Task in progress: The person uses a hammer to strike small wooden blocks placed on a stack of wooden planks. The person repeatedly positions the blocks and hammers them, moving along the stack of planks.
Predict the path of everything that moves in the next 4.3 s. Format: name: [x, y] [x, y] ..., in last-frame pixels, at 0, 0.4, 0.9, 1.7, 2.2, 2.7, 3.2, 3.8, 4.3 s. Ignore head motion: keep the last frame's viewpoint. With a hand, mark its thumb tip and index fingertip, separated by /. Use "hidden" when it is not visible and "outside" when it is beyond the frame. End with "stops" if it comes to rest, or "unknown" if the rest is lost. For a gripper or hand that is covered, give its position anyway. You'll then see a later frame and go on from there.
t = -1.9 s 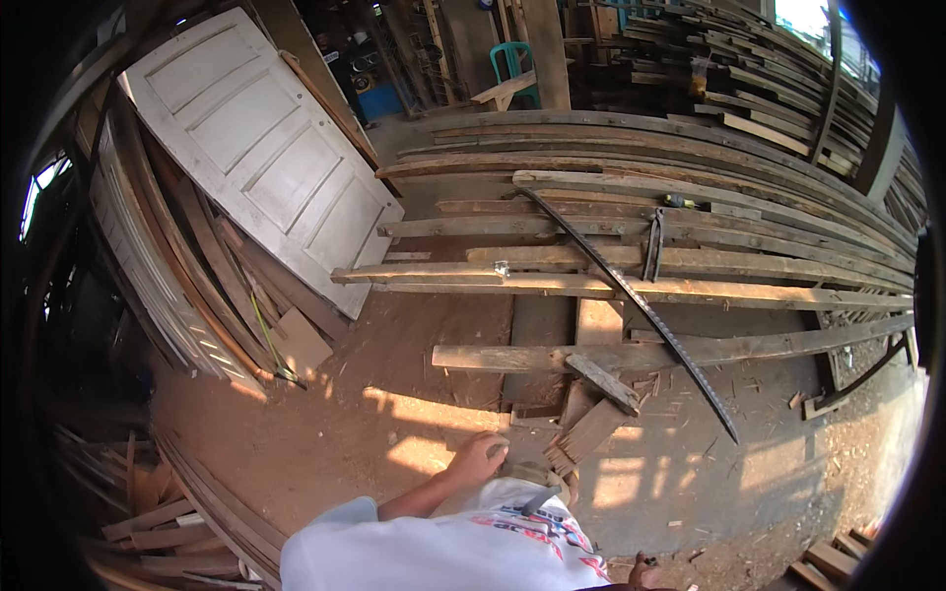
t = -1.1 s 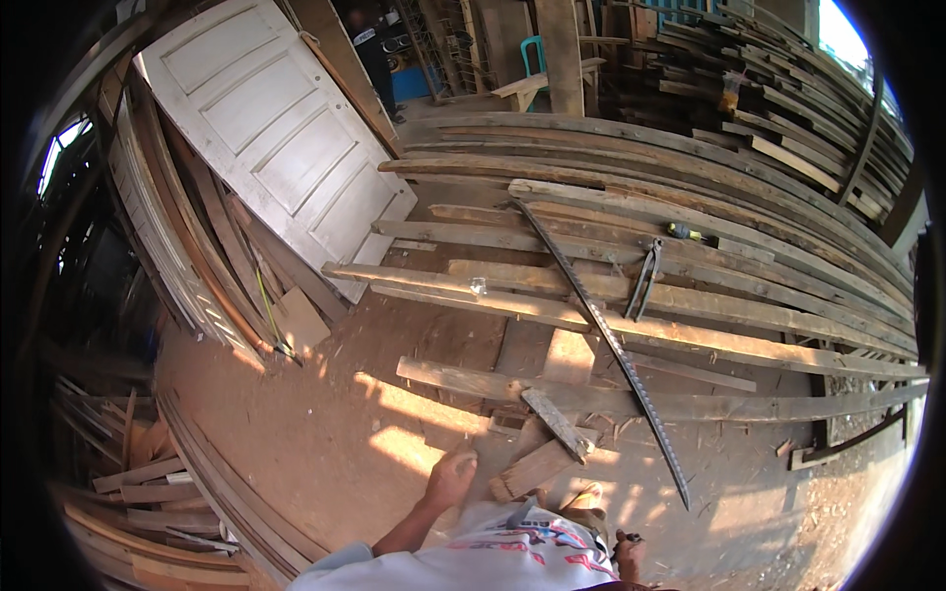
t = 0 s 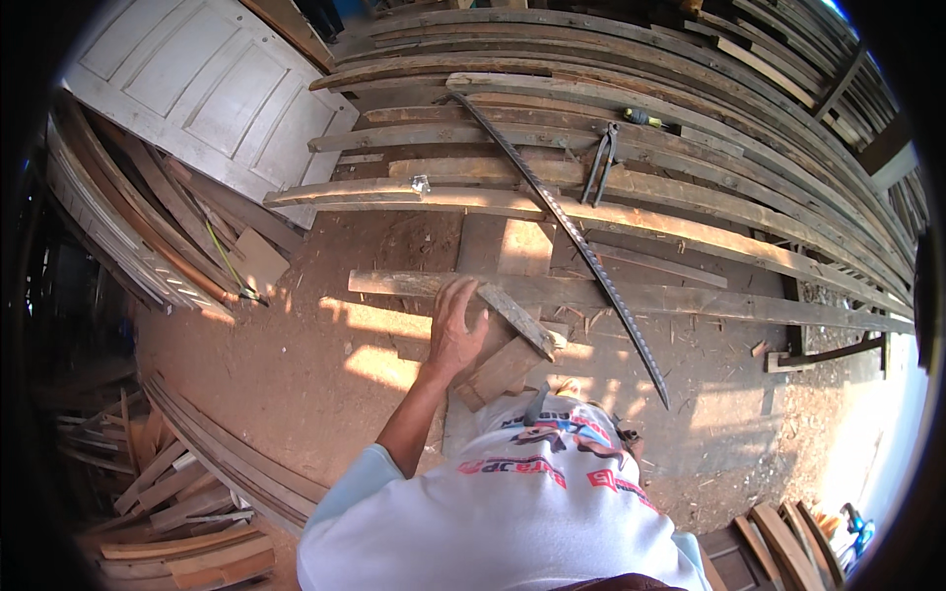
narrow grey wood piece: [516, 318] [516, 318] [529, 333] [521, 351] [520, 363] [529, 168] [569, 111] stops
short flat brown board: [501, 371] [501, 371] [501, 371] [501, 371] [529, 378] [543, 186] [541, 125] stops
claw hammer with black pipe handle: [628, 436] [623, 440] [615, 441] [610, 436] [620, 447] [622, 438] [620, 431] [648, 435] [665, 443]
left hand: [485, 315]/[476, 281] [510, 346]/[521, 305] [506, 329]/[517, 298] [512, 383]/[498, 340] [503, 396]/[498, 353] [542, 207]/[522, 175] [594, 272]/[576, 256] [581, 239]/[580, 246] [599, 244]/[596, 257]
right hand: [611, 427]/[614, 439] [609, 441]/[611, 446] [603, 435]/[607, 444] [602, 425]/[604, 437] [614, 434]/[609, 451] [610, 425]/[613, 433] [610, 426]/[613, 428] [632, 423]/[632, 434] [651, 434]/[651, 443]

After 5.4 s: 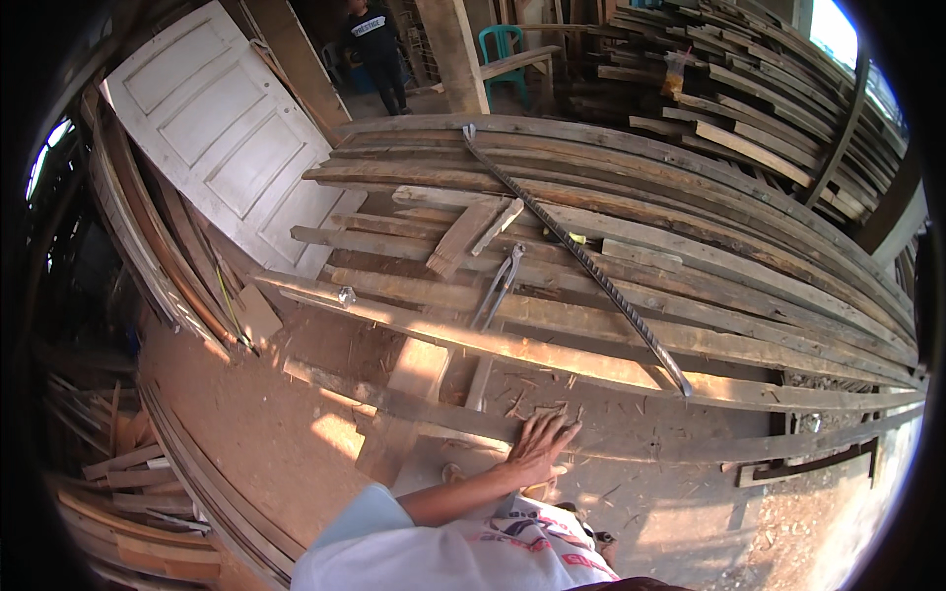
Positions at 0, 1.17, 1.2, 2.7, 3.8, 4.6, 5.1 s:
claw hammer with black pipe handle: [600, 536] hidden hidden [593, 547] [643, 537] [617, 546] [615, 542]
left hand: [563, 470]/[578, 423] [546, 454]/[581, 418] [547, 454]/[580, 417] [556, 474]/[585, 443] [545, 474]/[572, 437] [553, 473]/[582, 435] [554, 474]/[582, 435]
right hand: [590, 528]/[593, 536] [597, 531]/[596, 532] [597, 529]/[597, 531] [591, 532]/[594, 538] [631, 532]/[637, 537] [605, 531]/[608, 537] [599, 531]/[603, 537]

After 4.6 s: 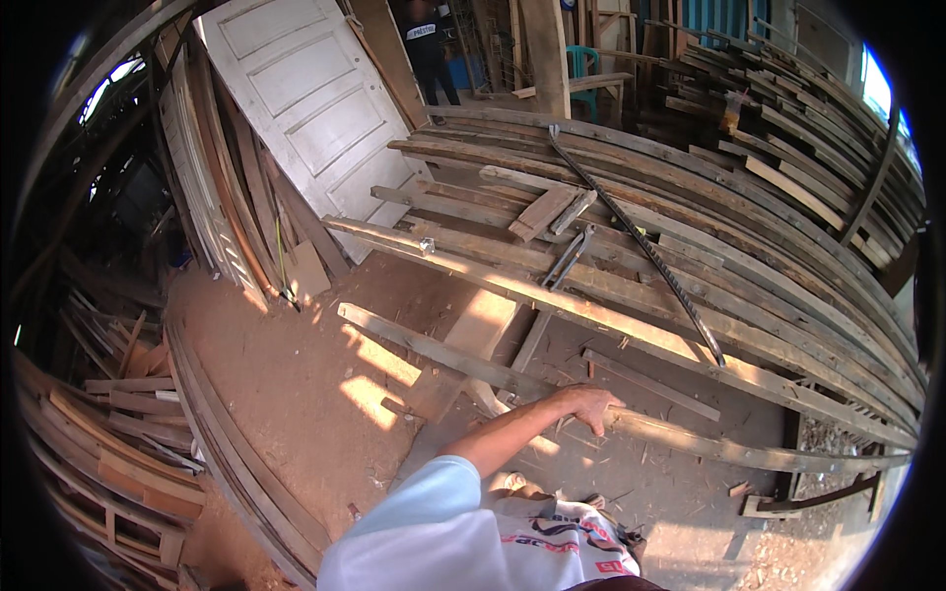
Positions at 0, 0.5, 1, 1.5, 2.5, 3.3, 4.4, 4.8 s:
long weathered wooden plank: [650, 430] [651, 429] [668, 433] [670, 438] [669, 441] [714, 457] [707, 451] [753, 450]
claw hammer with black pipe handle: [630, 538] [629, 533] [607, 547] [610, 579] hidden [630, 535] [624, 563] [671, 563]
left hand: [593, 434]/[622, 405] [594, 435]/[622, 405] [590, 433]/[613, 399] [596, 429]/[629, 397] [598, 435]/[623, 409] [659, 455]/[684, 431] [617, 432]/[636, 400] [720, 467]/[746, 435]
right hand: [621, 520]/[622, 527] [615, 519]/[617, 527] [601, 538]/[600, 547] [605, 565]/[604, 573] [649, 532]/[651, 539] [628, 524]/[626, 535] [622, 552]/[618, 560] [669, 553]/[663, 561]

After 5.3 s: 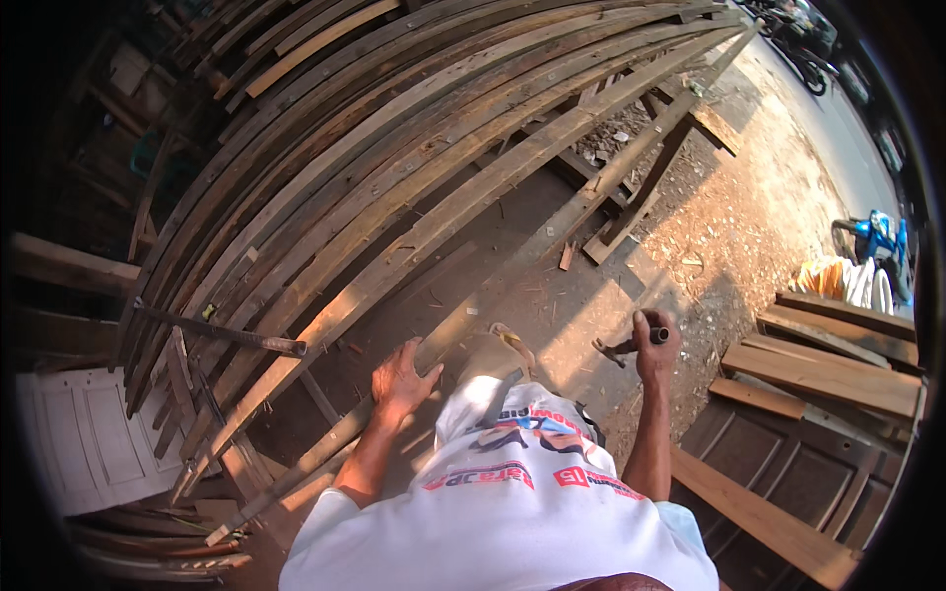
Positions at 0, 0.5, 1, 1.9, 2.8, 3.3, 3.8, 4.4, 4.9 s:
long weathered wooden plank: [480, 298] [448, 356] [446, 348] [539, 253] stops
claw hammer with black pipe handle: [630, 344] [687, 179] [687, 160] [645, 248] [679, 150] [668, 110] [686, 119] [674, 103] [645, 115]
small pale wooden block: [232, 278] [232, 278] [232, 278] [232, 278] [225, 242] [509, 254] [620, 220] [630, 219] [631, 203]
left hand: [440, 368]/[418, 338] [452, 376]/[428, 351] [448, 373]/[421, 348] [264, 267]/[248, 262] [210, 241]/[198, 245] [456, 292]/[457, 284] [612, 265]/[596, 256] [636, 244]/[631, 245] [633, 222]/[634, 233]
right hand: [639, 316]/[640, 318] [749, 142]/[743, 140] [741, 110]/[729, 105] [679, 202]/[675, 212] [725, 106]/[720, 115] [671, 67]/[668, 73] [694, 64]/[688, 71] [663, 37]/[653, 43] [590, 107]/[563, 104]

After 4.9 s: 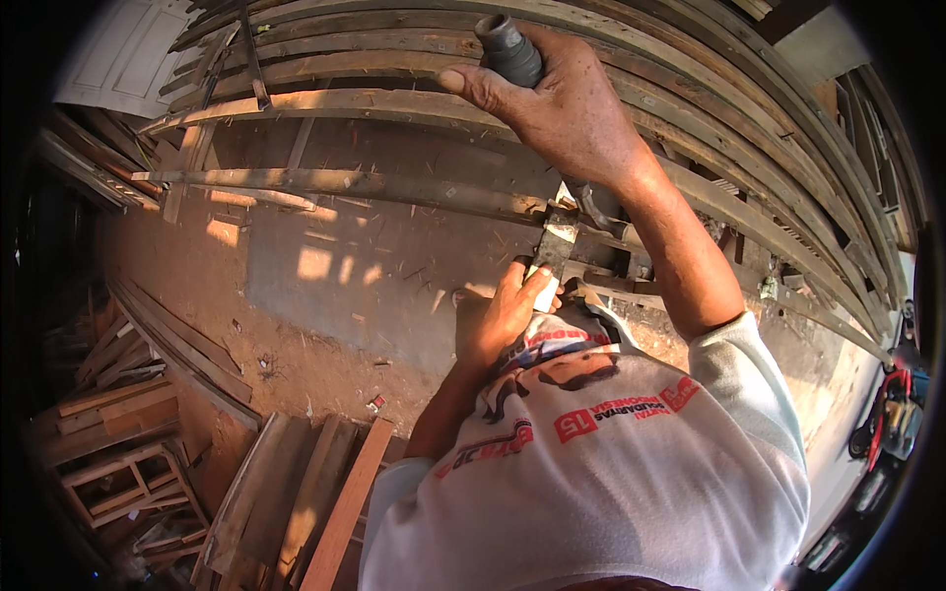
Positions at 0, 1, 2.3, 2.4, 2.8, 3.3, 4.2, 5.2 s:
long weathered wooden plank: [443, 194] [443, 194] [443, 194] [443, 194] [401, 183] [350, 183] [418, 173] [429, 174]
claw hammer with black pipe handle: [569, 170] [486, 171] [354, 130] [348, 134] [342, 141] [301, 108] [373, 157] [408, 170]
small pale wooden block: [554, 251] [560, 240] [445, 201] [445, 204] [445, 214] stops
left hand: [545, 268]/[543, 278] [570, 271]/[539, 257] [475, 231]/[441, 217] [481, 231]/[446, 216] [374, 156]/[345, 194] [373, 157]/[339, 190] [405, 153]/[369, 180] [380, 147]/[356, 183]
right hand: [444, 89]/[479, 77] [350, 122]/[387, 120] [249, 100]/[281, 107] [246, 100]/[274, 109] [232, 127]/[270, 121] [255, 133]/[287, 124] [305, 103]/[345, 86] [340, 64]/[403, 54]

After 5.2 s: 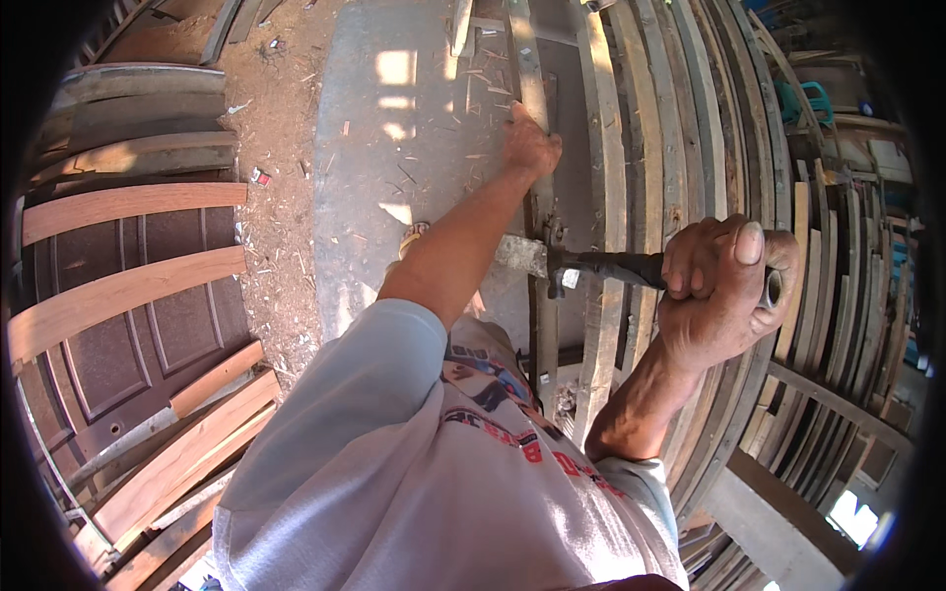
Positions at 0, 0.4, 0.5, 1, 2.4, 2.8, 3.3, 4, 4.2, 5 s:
long weathered wooden plank: [540, 192] [556, 215] stops
claw hammer with black pipe handle: [624, 267] [655, 265] [645, 228] [653, 332] [641, 242] [633, 216] [682, 295] [666, 345] [667, 360] [632, 441]
small pale wooden block: [525, 257] [540, 261] [539, 264] [534, 276] [556, 305] [563, 293] [558, 306] [554, 283] [547, 285] [585, 288]
left hand: [557, 133]/[510, 111] [514, 280]/[522, 215] [512, 280]/[513, 224] [511, 285]/[499, 240] [501, 316]/[508, 283] [506, 299]/[508, 269] [512, 314]/[510, 288] [515, 295]/[520, 259] [507, 294]/[513, 259] [545, 292]/[527, 260]
right hand: [750, 226]/[736, 263] [769, 170]/[754, 213] [749, 112]/[738, 156] [755, 295]/[729, 302] [720, 70]/[691, 91] [692, 44]/[667, 46] [760, 154]/[738, 195] [786, 360]/[763, 366] [774, 387]/[753, 378] [663, 526]/[657, 499]

